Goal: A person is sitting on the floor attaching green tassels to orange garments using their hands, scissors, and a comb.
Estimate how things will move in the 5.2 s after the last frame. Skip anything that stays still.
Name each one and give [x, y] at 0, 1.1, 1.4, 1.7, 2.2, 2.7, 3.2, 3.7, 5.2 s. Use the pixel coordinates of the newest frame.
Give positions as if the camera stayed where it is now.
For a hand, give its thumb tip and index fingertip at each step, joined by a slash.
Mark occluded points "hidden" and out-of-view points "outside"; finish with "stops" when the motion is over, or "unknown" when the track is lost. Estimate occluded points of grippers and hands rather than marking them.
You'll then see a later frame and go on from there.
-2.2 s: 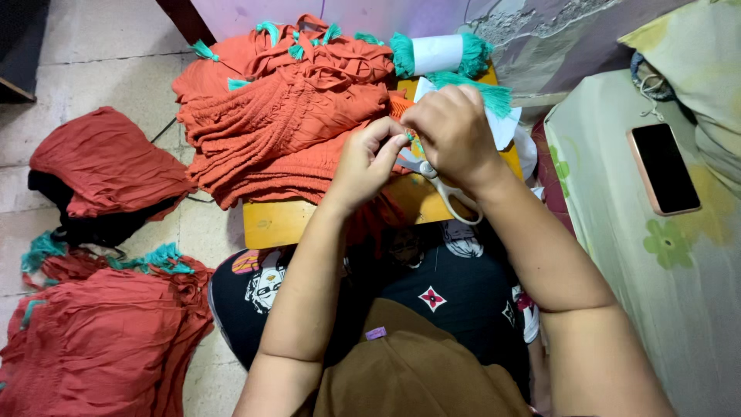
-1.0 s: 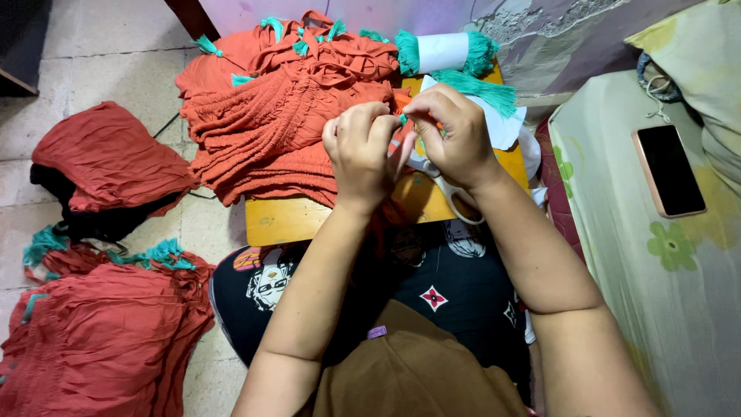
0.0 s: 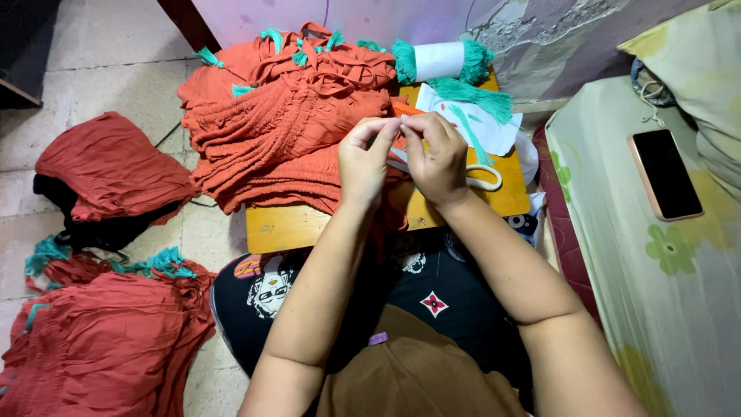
green tassel: hidden hidden [405, 138] [401, 141] [392, 136] [387, 130] [399, 111] [405, 123] hidden
orange garment with drawstrings: [387, 217] [374, 208] [375, 210] [374, 208] [370, 210] [370, 212] [371, 212] [385, 214] [371, 210]
left hand: [397, 121]/[398, 120] [402, 126]/[398, 127] [403, 130]/[405, 132] [398, 129]/[400, 133] [396, 128]/[394, 135] [391, 120]/[390, 126] [379, 109]/[378, 120] [388, 114]/[388, 124] [393, 117]/[391, 116]
right hand: [405, 124]/[403, 122] [405, 128]/[409, 127] [407, 128]/[406, 126] [404, 132]/[404, 130] [401, 128]/[399, 125] [404, 131]/[398, 113] [416, 107]/[414, 111] [419, 103]/[422, 112] [397, 115]/[398, 109]

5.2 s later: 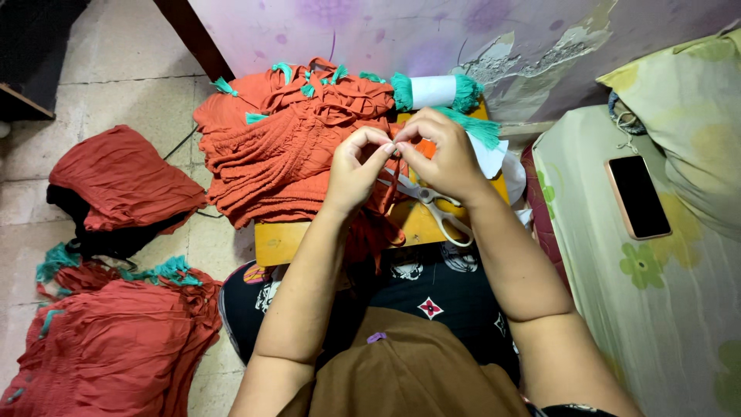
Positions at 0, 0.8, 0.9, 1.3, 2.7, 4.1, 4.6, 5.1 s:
green tassel: hidden hidden [396, 160] [390, 160] [396, 153] [381, 151] [385, 156] [389, 156]
left hand: [393, 146]/[392, 145] [394, 150]/[392, 153] [392, 149]/[392, 153] [390, 145]/[387, 149] [383, 138]/[386, 146] [379, 147]/[381, 145] [384, 150]/[384, 150] [384, 152]/[383, 157]
right hand: [397, 145]/[398, 140] [398, 151]/[400, 146] [396, 144]/[394, 140] [392, 145]/[394, 145] [408, 132]/[410, 138] [390, 152]/[386, 146] [394, 159]/[392, 153] [394, 159]/[392, 156]

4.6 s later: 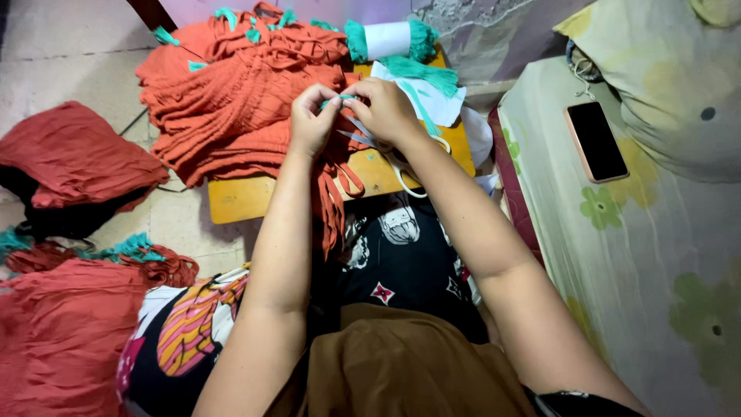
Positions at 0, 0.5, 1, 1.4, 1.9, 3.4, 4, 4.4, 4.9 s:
green tassel: [338, 101] [342, 102] [344, 106] [346, 104] [348, 108] [354, 84] [347, 77] [345, 95] [352, 105]
orange garment with drawstrings: [332, 189] [335, 185] [337, 186] [337, 183] [336, 179] [330, 165] [332, 166] [325, 174] [325, 173]
left hand: [337, 97]/[337, 96] [337, 99]/[336, 103] [341, 105]/[338, 111] [342, 104]/[339, 111] [344, 106]/[345, 105] [341, 94]/[345, 96] [342, 95]/[342, 99] [340, 107]/[335, 104] [340, 114]/[341, 110]
right hand: [345, 102]/[344, 96] [346, 103]/[345, 102] [347, 105]/[346, 106] [349, 106]/[350, 106] [355, 107]/[352, 101] [358, 69]/[351, 67] [330, 96]/[327, 74] [357, 105]/[351, 104] [369, 93]/[365, 92]

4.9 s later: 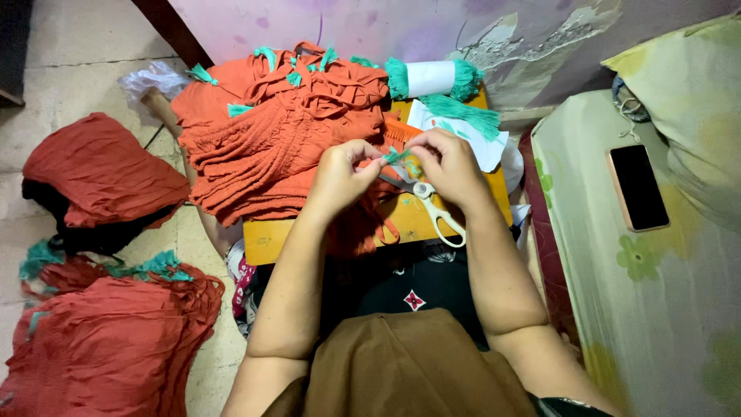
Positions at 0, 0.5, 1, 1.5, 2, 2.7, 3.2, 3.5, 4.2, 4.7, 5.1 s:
green tassel: [394, 156] [398, 166] [400, 152] [397, 158] [391, 147] [368, 141] [356, 121] [376, 122] [368, 118] [377, 134] [362, 153]
orange comb: [404, 133] [404, 133] [404, 133] [404, 133] [404, 133] [411, 121] [397, 145] [393, 147] [467, 116] [381, 158] [402, 130]
orange garment with drawstrings: [362, 225] [362, 226] [364, 227] [363, 226] [366, 227] [370, 222] [373, 218] [395, 221] [368, 219] [369, 225] [364, 220]
left hand: [380, 164]/[381, 158] [387, 176]/[388, 163] [385, 161]/[386, 160] [384, 167]/[385, 164] [378, 160]/[379, 158] [359, 151]/[360, 156] [351, 141]/[354, 141] [375, 136]/[380, 142] [357, 132]/[353, 126] [367, 156]/[372, 159] [352, 161]/[348, 162]
right hand: [413, 147]/[409, 144] [401, 167]/[393, 174] [389, 167]/[387, 161] [391, 166]/[395, 131] [417, 146]/[420, 126] [421, 143]/[411, 118] [410, 171]/[400, 134] [404, 173]/[392, 125] [453, 139]/[462, 115] [387, 169]/[385, 157] [409, 143]/[412, 137]

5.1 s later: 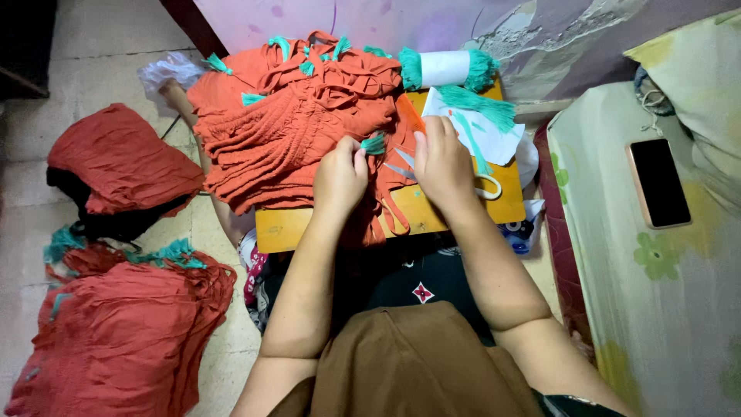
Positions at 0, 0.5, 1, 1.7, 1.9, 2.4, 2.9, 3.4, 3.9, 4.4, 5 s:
green tassel: [373, 145] [368, 158] [371, 158] [369, 181] [379, 183] [411, 189] [405, 174] [401, 166] [392, 186] [393, 165] [396, 167]
orange comb: [411, 116] [383, 149] [396, 151] [400, 175] hidden hidden hidden [410, 193] stops
orange garment with drawstrings: [373, 212] [373, 211] [374, 213] [367, 216] [368, 225] [370, 224] [366, 218] [386, 224] [372, 222] stops
left hand: [363, 152]/[358, 153] [355, 173]/[350, 172] [358, 176]/[354, 173] [353, 187]/[347, 182] [379, 192]/[376, 183] [397, 188]/[388, 187] [393, 167]/[388, 170] [395, 160]/[405, 174] [395, 159]/[406, 160] [386, 149]/[403, 163] [392, 168]/[399, 179]
right hand: [420, 135]/[423, 129] [393, 165]/[400, 158] [402, 168]/[409, 164] [405, 186]/[412, 164] [384, 202]/[380, 177] [409, 198]/[405, 190] [407, 178]/[401, 194] [399, 174]/[395, 192] [395, 160]/[379, 149] [399, 145]/[399, 145] [400, 164]/[393, 144]

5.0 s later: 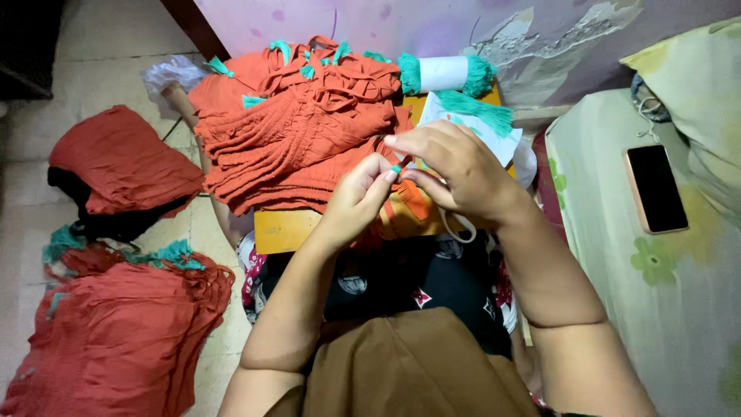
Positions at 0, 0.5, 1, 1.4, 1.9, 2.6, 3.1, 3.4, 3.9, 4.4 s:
green tassel: [395, 170] [366, 162] [339, 153] [328, 151] [380, 133] [377, 127] [398, 151] [408, 162] [399, 141] [397, 140]
orange garment with drawstrings: [375, 227] [372, 228] [361, 213] [359, 213] [386, 217] [374, 219] [371, 221] [366, 230] [373, 218] [375, 219]
left hand: [391, 171]/[398, 182] [389, 174]/[393, 180] [337, 156]/[342, 158] [326, 155]/[332, 155] [376, 137]/[380, 139] [374, 131]/[378, 131] [393, 154]/[396, 156] [394, 173]/[391, 173] [392, 144]/[398, 146] [389, 139]/[395, 145]
right hand: [399, 167]/[392, 147] [395, 168]/[397, 166] [404, 137]/[404, 134] [401, 127]/[401, 125] [397, 139]/[395, 135] [394, 162]/[390, 138] [405, 139]/[408, 144] [405, 157]/[400, 155] [424, 137]/[425, 139] [398, 154]/[413, 150]

